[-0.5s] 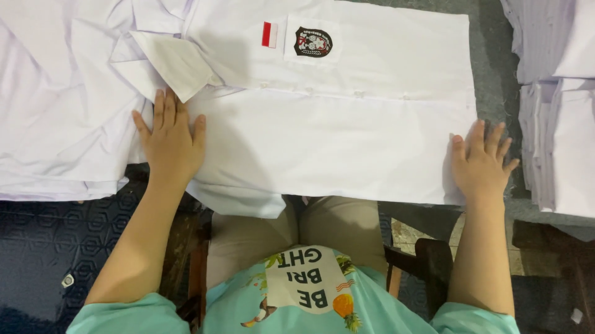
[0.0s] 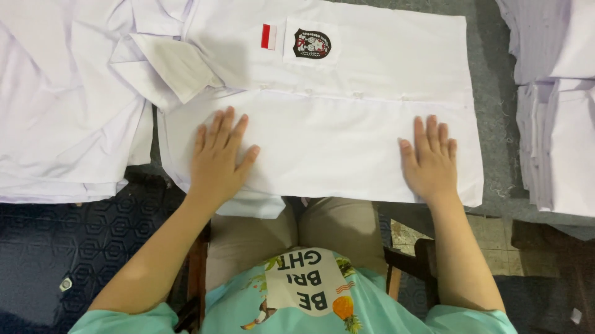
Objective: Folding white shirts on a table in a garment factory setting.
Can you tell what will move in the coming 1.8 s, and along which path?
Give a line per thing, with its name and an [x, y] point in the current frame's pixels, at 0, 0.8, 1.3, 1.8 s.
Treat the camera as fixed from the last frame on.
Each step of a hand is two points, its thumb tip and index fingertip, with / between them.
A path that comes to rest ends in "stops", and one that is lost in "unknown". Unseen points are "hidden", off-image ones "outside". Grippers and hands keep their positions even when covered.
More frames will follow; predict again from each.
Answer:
white collared shirt with badge and flag patch: [319, 105] [313, 102] [315, 111] [303, 127]
left hand: [256, 151]/[244, 118] [171, 147]/[156, 130] [150, 141]/[147, 152] [129, 141]/[124, 146]
right hand: [400, 139]/[415, 120] [467, 141]/[476, 144] [484, 165]/[490, 169] [464, 161]/[471, 158]

